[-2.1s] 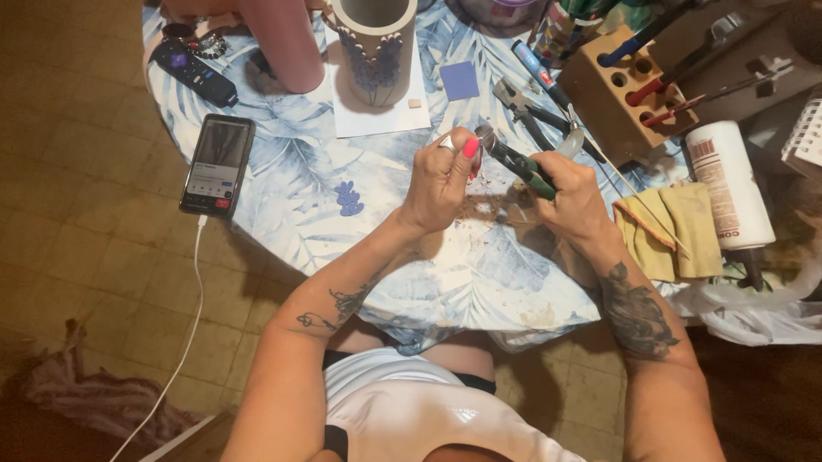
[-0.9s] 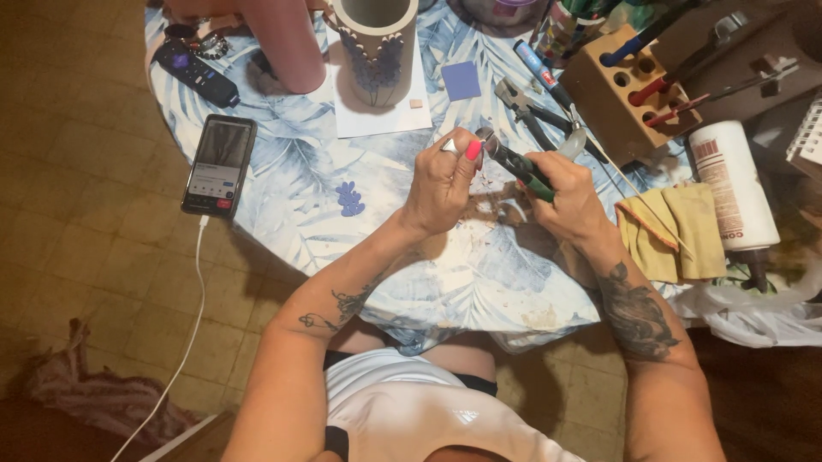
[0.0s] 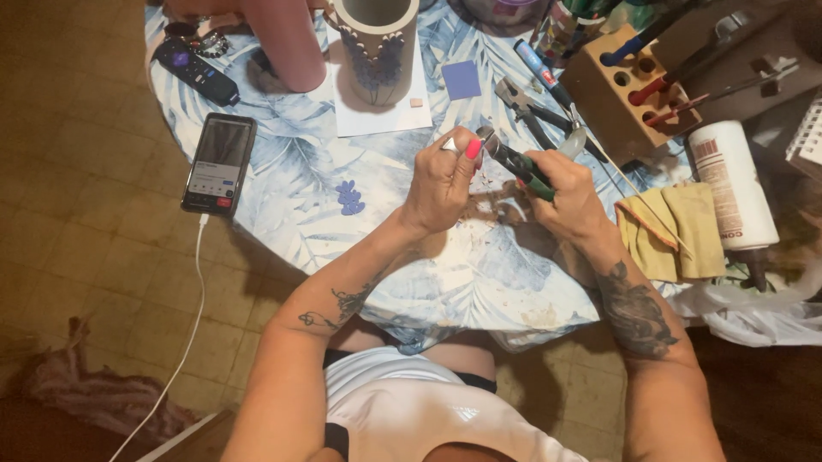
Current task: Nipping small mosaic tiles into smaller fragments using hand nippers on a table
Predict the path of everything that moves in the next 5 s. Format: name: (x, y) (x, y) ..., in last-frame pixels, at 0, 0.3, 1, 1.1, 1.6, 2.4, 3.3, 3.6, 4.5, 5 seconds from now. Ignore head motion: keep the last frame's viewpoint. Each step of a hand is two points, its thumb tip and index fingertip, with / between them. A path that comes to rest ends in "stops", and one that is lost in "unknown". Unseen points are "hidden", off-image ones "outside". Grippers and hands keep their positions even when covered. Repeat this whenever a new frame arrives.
green-handled tile nippers: (516, 163) (517, 163) (518, 163) (517, 163) (518, 165) (519, 166) (520, 168) (519, 167) (518, 247) (505, 267)
left hand: (475, 143)/(477, 170) (475, 145)/(479, 171) (475, 146)/(476, 175) (476, 146)/(476, 175) (475, 147)/(476, 176) (478, 150)/(479, 181) (475, 151)/(479, 181) (478, 151)/(481, 180) (456, 125)/(462, 150) (469, 129)/(470, 158)
right hand: (520, 178)/(521, 162) (519, 178)/(521, 163) (518, 178)/(521, 166) (518, 179)/(520, 167) (518, 179)/(520, 168) (520, 178)/(524, 169) (525, 177)/(527, 171) (518, 180)/(521, 166) (518, 250)/(550, 237) (517, 265)/(485, 260)

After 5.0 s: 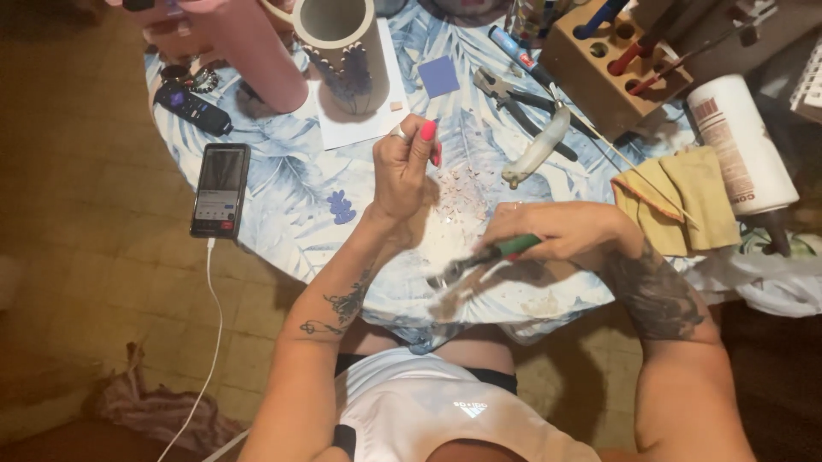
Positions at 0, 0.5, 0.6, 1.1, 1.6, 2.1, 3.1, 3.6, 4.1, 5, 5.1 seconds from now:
green-handled tile nippers: (485, 258) (601, 138) (570, 150) (554, 155) (544, 159) (543, 157) (500, 155) stops
small blue tile fragment: hidden (491, 178) (493, 174) (494, 181) (491, 183) (489, 180) (442, 131) (440, 147) stops
left hand: (430, 126)/(438, 154) (483, 174)/(469, 202) (487, 174)/(472, 202) (489, 176)/(476, 205) (488, 172)/(478, 201) (486, 171)/(484, 197) (434, 137)/(437, 160) stops
right hand: (495, 256)/(467, 253) (517, 179)/(537, 156) (507, 185)/(524, 158) (494, 186)/(508, 166) (488, 186)/(500, 169) (487, 187)/(500, 167) (516, 174)/(514, 158) (505, 177)/(502, 156) stops

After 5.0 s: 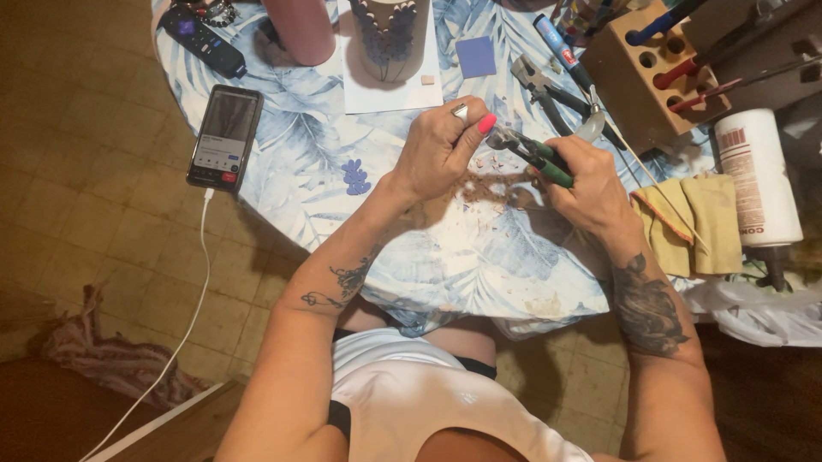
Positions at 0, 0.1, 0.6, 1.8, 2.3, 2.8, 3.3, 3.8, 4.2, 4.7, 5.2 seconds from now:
small blue tile fragment: (492, 131) (492, 131) (488, 130) (491, 132) (490, 134) (490, 134) (491, 138) (490, 138) (490, 139) (490, 138) (486, 149)
left hand: (487, 116)/(481, 138) (488, 118)/(481, 139) (483, 118)/(481, 142) (486, 119)/(484, 139) (485, 122)/(484, 139) (484, 122)/(485, 139) (485, 125)/(483, 143) (486, 125)/(482, 143) (487, 127)/(484, 144) (487, 125)/(484, 144) (484, 135)/(480, 149)

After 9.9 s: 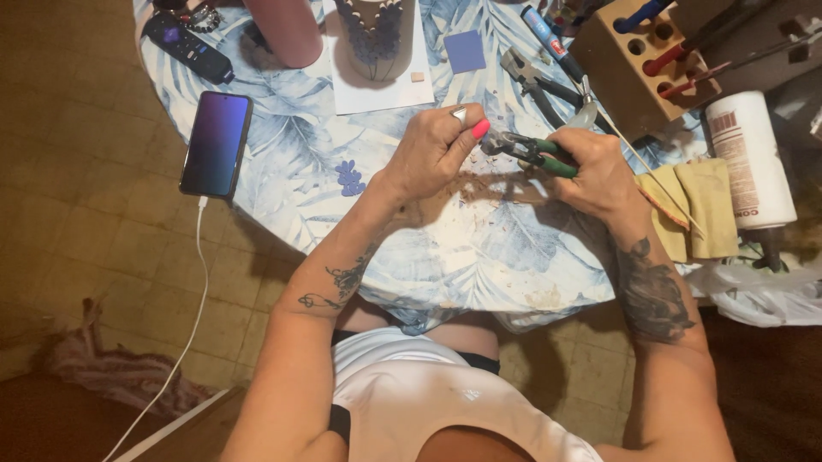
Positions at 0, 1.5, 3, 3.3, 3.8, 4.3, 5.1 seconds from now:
green-handled tile nippers: (529, 150) (530, 150) (531, 150) (534, 150) (532, 154) (532, 154) (537, 218)
left hand: (482, 123)/(478, 143) (483, 125)/(476, 141) (484, 125)/(480, 141) (483, 126)/(480, 142) (486, 134)/(486, 142) (483, 134)/(486, 145) (475, 176)/(448, 204)
right hand: (540, 160)/(544, 153) (542, 160)/(545, 149) (542, 158)/(553, 152) (543, 157)/(550, 146) (540, 160)/(545, 144) (542, 161)/(551, 152) (525, 241)/(567, 206)

